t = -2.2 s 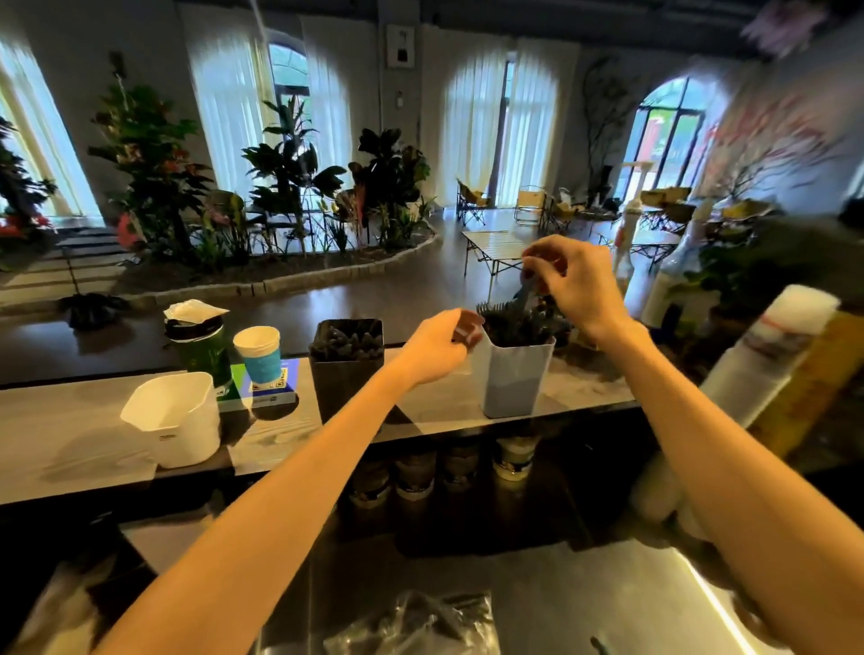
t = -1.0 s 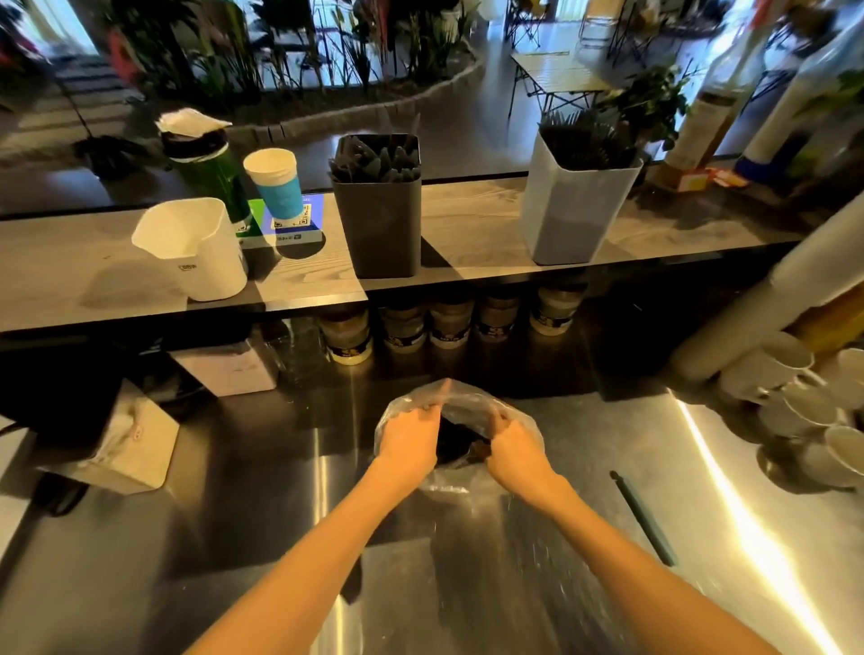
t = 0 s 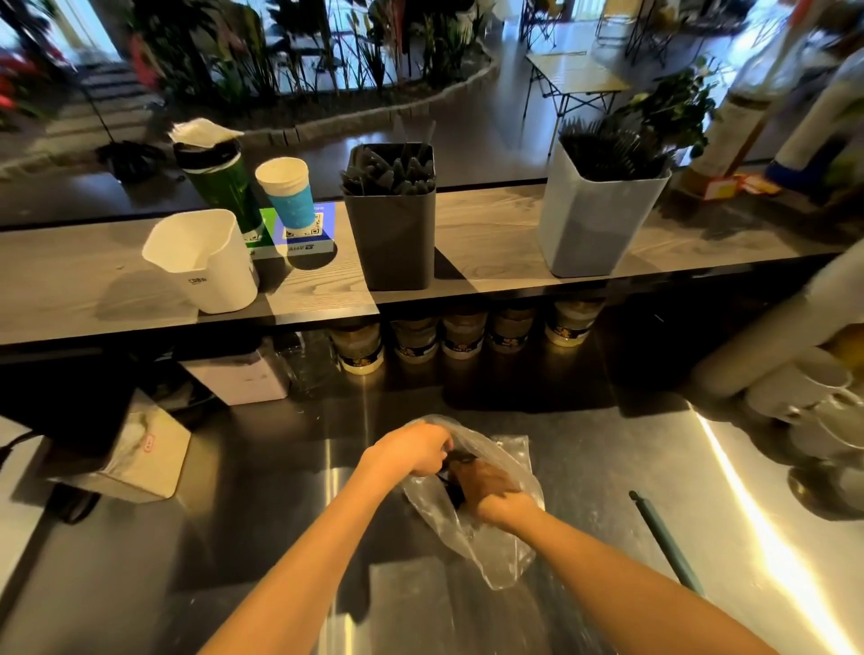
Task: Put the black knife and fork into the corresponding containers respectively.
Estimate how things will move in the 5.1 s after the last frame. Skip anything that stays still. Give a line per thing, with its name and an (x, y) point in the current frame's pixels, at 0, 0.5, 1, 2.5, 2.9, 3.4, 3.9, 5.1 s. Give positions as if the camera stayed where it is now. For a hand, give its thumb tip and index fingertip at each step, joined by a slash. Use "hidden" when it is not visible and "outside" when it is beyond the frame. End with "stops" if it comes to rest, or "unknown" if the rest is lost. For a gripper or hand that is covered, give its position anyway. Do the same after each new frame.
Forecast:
clear plastic bag: (475, 502) (472, 528) (479, 557) (463, 459) stops
bunch of black plastic forks: hidden (459, 477) (541, 495) (486, 422) (641, 174) (633, 104) hidden hidden
bunch of black plastic knives: hidden (458, 493) (549, 499) (439, 505) (491, 340) (476, 235) (437, 214) (312, 159)
left hand: (439, 450)/(453, 445) (419, 464)/(432, 458) (435, 459)/(452, 472) (487, 449)/(498, 486) (500, 337)/(515, 349) (465, 137)/(472, 228) (416, 102)/(399, 190) (329, 118)/(380, 131)
right hand: (468, 501)/(472, 501) (471, 512)/(464, 495) (544, 480)/(534, 477) (486, 388)/(478, 379) (692, 95)/(720, 53) (635, 78)/(637, 57) (528, 234)/(457, 263) (433, 172)/(436, 168)

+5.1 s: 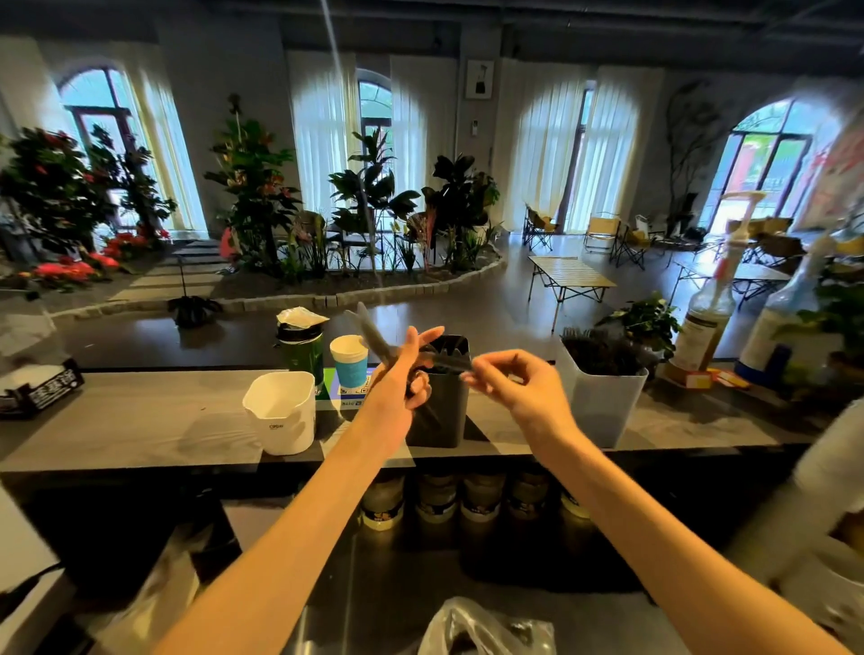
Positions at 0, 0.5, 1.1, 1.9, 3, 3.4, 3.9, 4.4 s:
clear plastic bag: (483, 632) (483, 632) (483, 632) outside outside outside outside outside
bunch of black plastic knives: (398, 355) (421, 354) (439, 315) hidden hidden hidden hidden hidden
left hand: (414, 334)/(442, 340) (452, 344)/(449, 366) (414, 302)/(429, 279) outside outside (430, 637)/(452, 635) (477, 644)/(474, 635) (463, 625)/(464, 621)
right hand: (478, 369)/(479, 366) (426, 321)/(430, 300) (439, 297)/(442, 289) outside outside outside outside outside

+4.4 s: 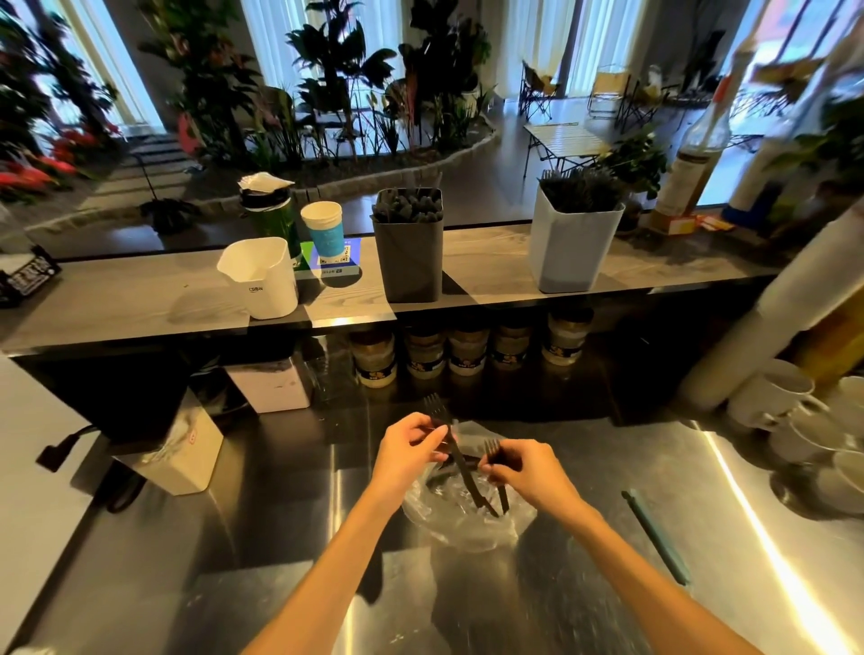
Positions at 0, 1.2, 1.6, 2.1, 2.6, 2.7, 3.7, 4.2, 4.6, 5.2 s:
bunch of black plastic forks: (462, 456) (406, 476) (410, 475) (427, 429) (453, 320) (448, 298) (437, 189) (604, 111) (563, 184) hidden
black plastic fork: hidden hidden (471, 507) (488, 383) (481, 356) (478, 338) (440, 189) (607, 111) (566, 184) hidden
left hand: (443, 433)/(444, 432) (412, 440)/(427, 460) (416, 447)/(434, 463) (433, 394)/(457, 415) (483, 332)/(484, 334) (479, 312)/(479, 315) (443, 195)/(463, 182) (529, 151)/(573, 121) (526, 200)/(543, 186) (468, 540)/(484, 549)
right hand: (486, 473)/(479, 465) (473, 511)/(474, 499) (477, 509)/(480, 509) (522, 411)/(516, 408) (488, 314)/(486, 306) (474, 290)/(474, 286) (446, 138)/(442, 134) (633, 45)/(633, 36) (565, 184)/(556, 170) (501, 498)/(486, 501)

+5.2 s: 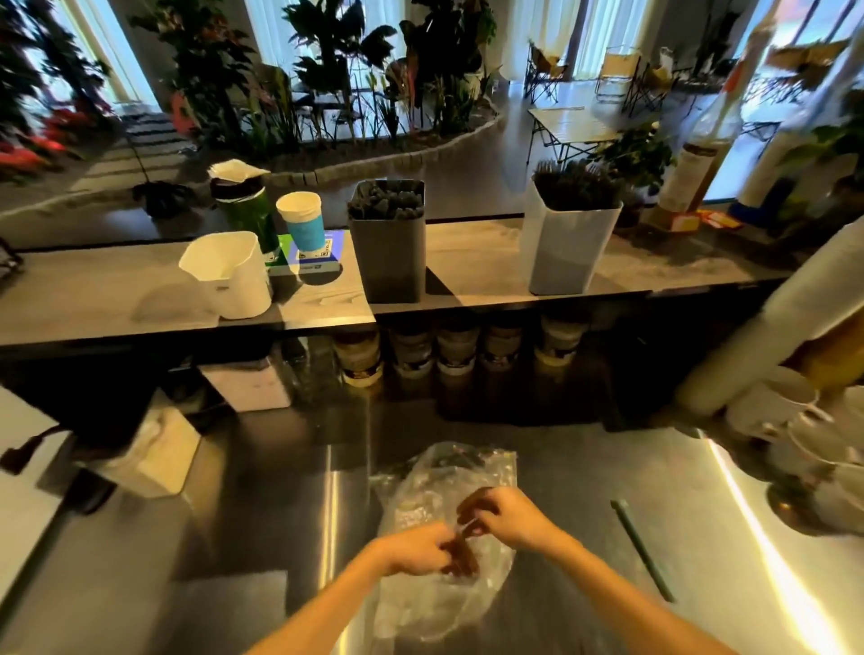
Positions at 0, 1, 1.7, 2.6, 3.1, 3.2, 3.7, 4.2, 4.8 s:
clear plastic bag: (445, 537) (439, 459) (431, 461) (460, 528) (450, 524) (449, 523) (445, 508) stops
bunch of black plastic knives: hidden (443, 458) (441, 460) (459, 508) (473, 506) (476, 507) (476, 511) (461, 476) (248, 368)
left hand: (445, 562)/(462, 570) (420, 467)/(426, 430) (423, 479)/(429, 475) (449, 604)/(493, 590) (413, 519)/(432, 523) (408, 508)/(426, 516) (471, 506)/(477, 511) (452, 457)/(470, 459) (257, 368)/(271, 367)
right hand: (483, 516)/(467, 518) (459, 451)/(454, 443) (436, 468)/(443, 460) (440, 497)/(434, 503) (479, 508)/(470, 519) (484, 507)/(475, 515) (491, 522)/(477, 534) (476, 497)/(455, 506) (373, 426)/(365, 426)

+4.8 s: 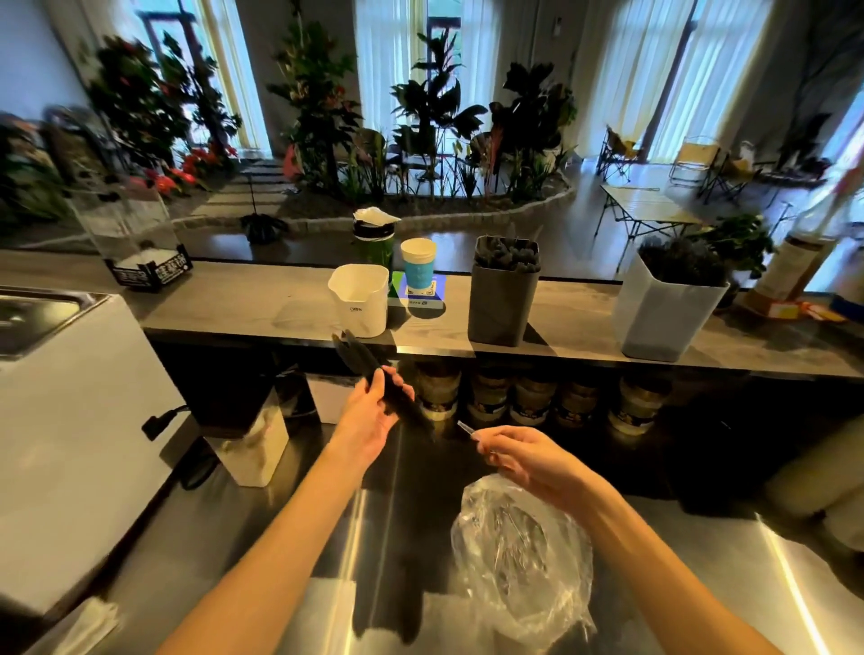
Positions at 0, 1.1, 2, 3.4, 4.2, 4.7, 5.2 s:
bunch of black plastic knives: (375, 374) (348, 317) (450, 316) (483, 325) (486, 290) (542, 189) (501, 236)
left hand: (381, 375)/(394, 376) (344, 310)/(367, 314) (451, 311)/(470, 323) (484, 307)/(507, 324) (522, 299)/(511, 331) (535, 219)/(537, 211) (485, 204)/(501, 198)
right hand: (478, 443)/(469, 442) (364, 291)/(361, 288) (476, 289)/(470, 288) (501, 317)/(510, 304) (549, 277)/(509, 300) (545, 154)/(546, 145) (505, 223)/(511, 217)

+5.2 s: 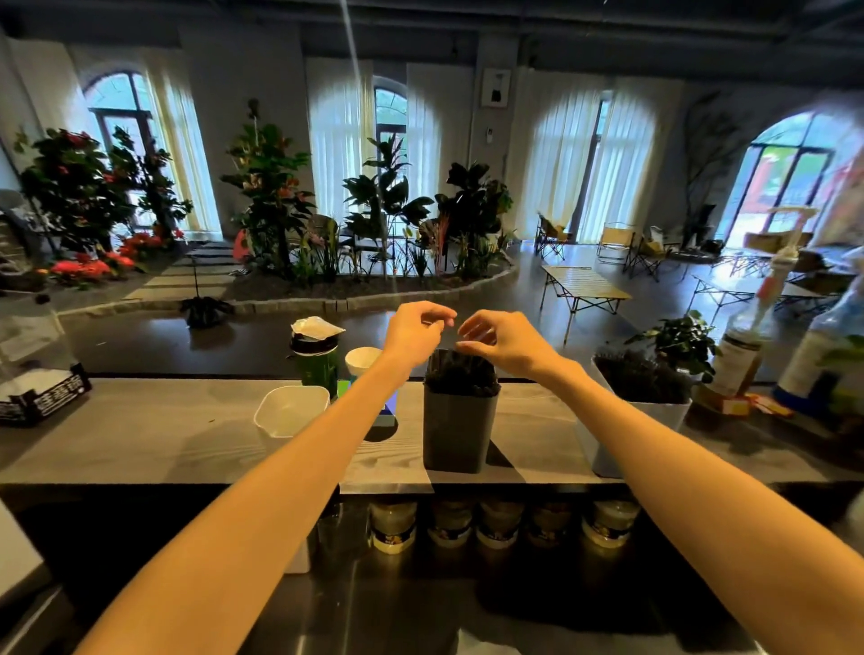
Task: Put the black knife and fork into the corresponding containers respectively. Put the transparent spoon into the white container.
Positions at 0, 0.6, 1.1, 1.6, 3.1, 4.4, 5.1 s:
clear plastic bag: (483, 646) (483, 646) (483, 646) (483, 646) outside outside outside
left hand: (438, 325)/(454, 318) (461, 346)/(462, 330) (461, 342)/(467, 335) (509, 590)/(507, 628) outside outside outside
right hand: (460, 346)/(466, 337) (480, 338)/(478, 324) (507, 327)/(496, 333) (531, 619)/outside outside outside outside

